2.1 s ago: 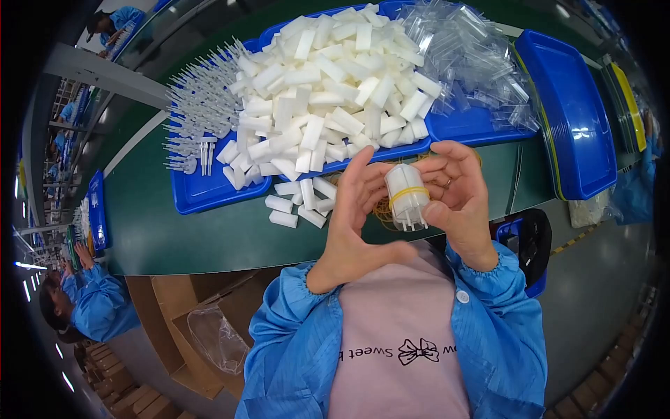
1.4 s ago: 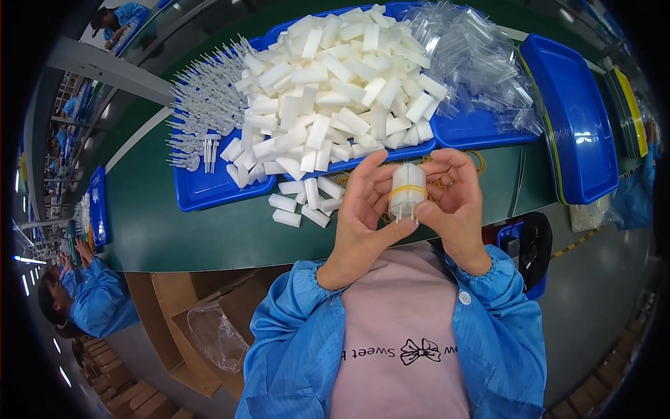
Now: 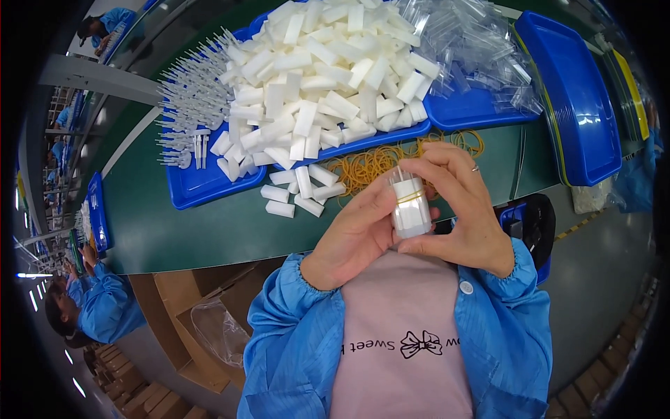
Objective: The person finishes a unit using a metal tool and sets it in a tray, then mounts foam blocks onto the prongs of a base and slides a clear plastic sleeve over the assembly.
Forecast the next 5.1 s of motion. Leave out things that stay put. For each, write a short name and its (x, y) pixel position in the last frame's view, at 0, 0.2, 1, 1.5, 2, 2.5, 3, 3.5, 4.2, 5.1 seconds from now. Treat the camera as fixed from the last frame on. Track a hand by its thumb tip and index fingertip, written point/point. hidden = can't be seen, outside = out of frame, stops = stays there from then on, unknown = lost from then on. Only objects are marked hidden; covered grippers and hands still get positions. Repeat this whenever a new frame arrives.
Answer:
white foam unit with clear sleeves and yellow rubber band: (410, 206) (414, 213) (413, 219) (414, 219) (420, 218) (419, 212) (421, 217) (420, 205) (426, 211) (399, 203)
left hand: (387, 182)/(416, 171) (395, 193)/(423, 180) (393, 206)/(428, 188) (406, 223)/(436, 200) (405, 208)/(434, 198) (415, 219)/(430, 190) (430, 225)/(435, 181) (410, 200)/(435, 190) (424, 221)/(439, 193) (437, 230)/(424, 179)
right hand: (406, 247)/(411, 166) (410, 252)/(418, 179) (412, 257)/(420, 181) (415, 252)/(415, 182) (418, 246)/(415, 187) (409, 249)/(421, 179) (413, 263)/(425, 188) (415, 240)/(428, 165) (426, 242)/(422, 177) (520, 162)/(528, 167)

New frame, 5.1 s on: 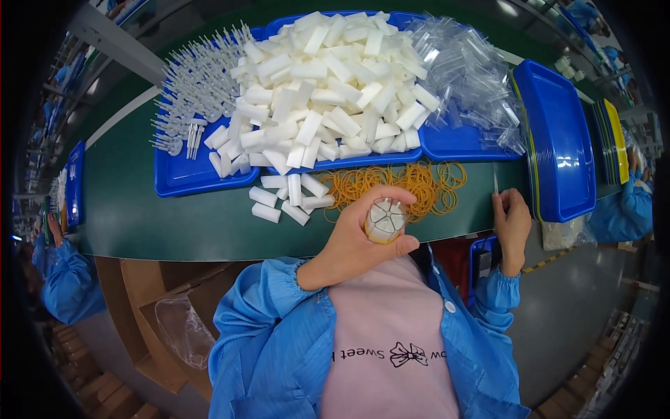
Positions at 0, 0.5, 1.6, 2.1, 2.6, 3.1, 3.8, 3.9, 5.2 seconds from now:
white foam unit with clear sleeves and yellow rubber band: (385, 220) (387, 222) (397, 249) (398, 251) (399, 255) (398, 248) (397, 239) (397, 240) (403, 270)
metal tweezers: (496, 189) (540, 198) (461, 203) (466, 237) (462, 200) (462, 194) (455, 205) (471, 192) (472, 229)
left hand: (418, 248)/(412, 201) (419, 255)/(415, 212) (412, 288)/(418, 258) (410, 294)/(416, 261) (409, 301)/(423, 267) (417, 288)/(424, 255) (420, 270)/(417, 236) (420, 273)/(418, 240) (406, 315)/(420, 289)
right hand: (497, 196)/(504, 201) (521, 212)/(494, 195) (434, 227)/(416, 238) (429, 255)/(415, 247) (455, 208)/(432, 226) (457, 190)/(434, 213) (431, 216)/(424, 230) (454, 195)/(438, 220) (435, 255)/(421, 253)

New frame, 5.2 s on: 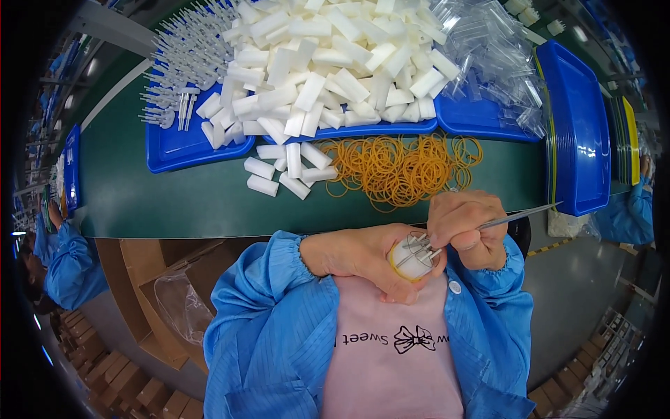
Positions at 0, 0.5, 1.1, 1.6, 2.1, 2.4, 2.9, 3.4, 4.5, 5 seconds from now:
white foam unit with clear sleeves and yellow rubber band: (411, 258) (415, 271) (419, 274) (417, 267) (404, 249) (394, 257) (398, 228) (401, 224) (395, 234) (390, 235)
metal tweezers: (495, 222) (491, 211) (492, 219) (493, 231) (505, 218) (500, 281) (499, 190) (501, 181) (470, 170) (480, 172)
left hand: (413, 309)/(429, 279) (411, 319)/(441, 289) (412, 321)/(442, 293) (412, 313)/(438, 286) (419, 284)/(429, 249) (413, 266)/(421, 237) (409, 269)/(413, 210) (389, 222)/(419, 213) (376, 180)/(420, 222) (379, 180)/(420, 221)
right hand: (450, 247)/(434, 241) (479, 236)/(447, 251) (476, 252)/(443, 259) (464, 266)/(437, 254) (480, 227)/(462, 241) (436, 265)/(445, 262) (454, 218)/(443, 232) (482, 184)/(450, 205) (445, 176)/(430, 203) (461, 175)/(443, 202)

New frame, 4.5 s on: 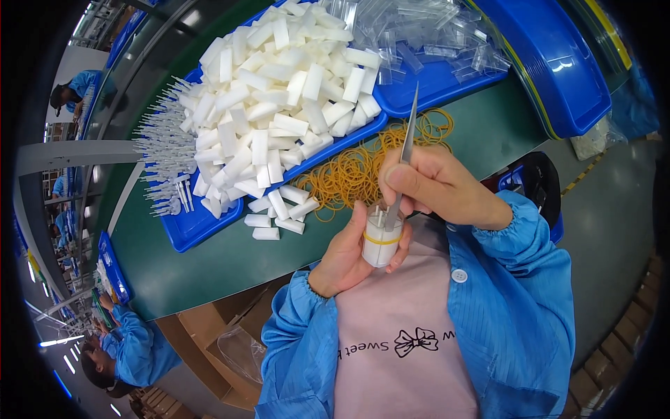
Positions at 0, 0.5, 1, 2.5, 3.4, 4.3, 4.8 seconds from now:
white foam unit with clear sleeves and yellow rubber band: (381, 238) (383, 239) (381, 236) (369, 222) (426, 236) outside outside
metal tweezers: (405, 155) (418, 151) (409, 150) (497, 104) (489, 122) stops
pile of clear plastic sleeves: (414, 31) (414, 31) (414, 31) (414, 31) (414, 31) (414, 31) (394, 8)
left hand: (346, 196)/(402, 217) (353, 193)/(408, 214) (349, 191)/(403, 209) (333, 182)/(392, 192) (419, 253)/(439, 215) (312, 240)/(319, 216) (263, 254)/(270, 238)
right hand: (388, 171)/(393, 200) (402, 163)/(405, 194) (395, 153)/(397, 186) (495, 118)/(501, 114) (449, 260)/(427, 214) outside (460, 2)/outside

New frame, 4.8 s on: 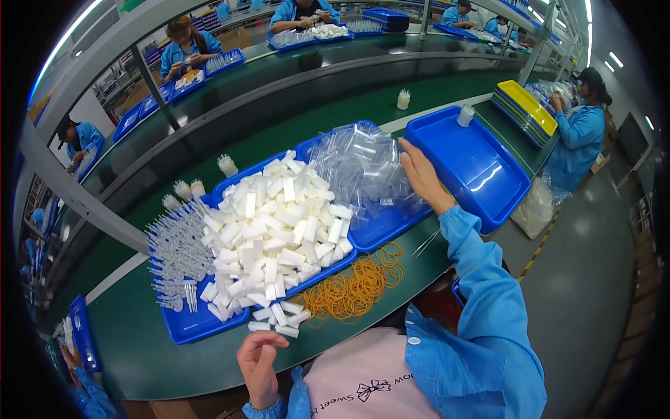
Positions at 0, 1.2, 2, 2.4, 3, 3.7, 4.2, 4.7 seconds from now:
pile of clear plastic sleeves: (359, 170) (362, 175) (371, 179) (376, 177) (360, 192) (364, 186) (367, 183) (362, 181)
left hand: (271, 345)/(274, 336) (251, 328)/(256, 325) (262, 342)/(262, 334) (383, 241)/(389, 198) (386, 128)/(381, 126) (397, 144)/(393, 151) (385, 123)/(384, 133) (325, 114)/(324, 120)
right hand: (403, 157)/(401, 141) (367, 106)/(361, 106) (402, 128)/(394, 108) (439, 193)/(435, 170) (416, 175)/(420, 154) (407, 164)/(407, 146) (371, 177)/(366, 157) (407, 187)/(406, 165)

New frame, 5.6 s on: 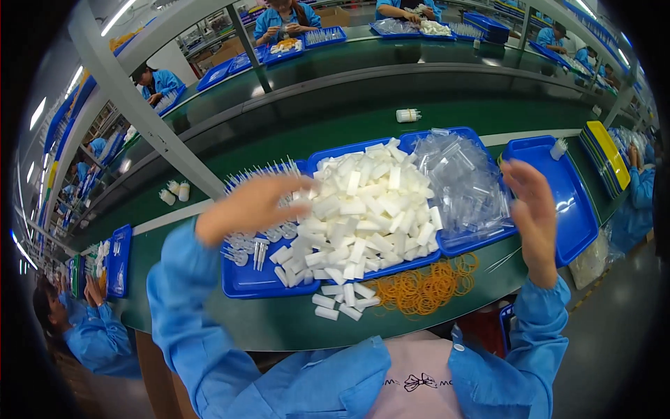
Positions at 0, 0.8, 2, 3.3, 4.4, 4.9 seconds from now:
white plastic base with prongs: (260, 253) (260, 253) (225, 291) (220, 309) (349, 293) (416, 317)
handful of white foam blocks: (287, 266) (287, 266) (294, 269) (454, 236) hidden hidden
white foam block: hidden hidden hidden hidden (439, 266) (448, 282)
left hand: (306, 213)/(314, 188) (266, 272)/(264, 262) (221, 296)/(211, 285) (215, 325)/(205, 309) (346, 306)/(339, 287) (404, 334)/(410, 323)
right hand: (507, 200)/(514, 163) (524, 396)/(505, 377) (312, 277)/(281, 275) (448, 251)/(438, 236) (440, 276)/(444, 264) (457, 273)/(449, 271)

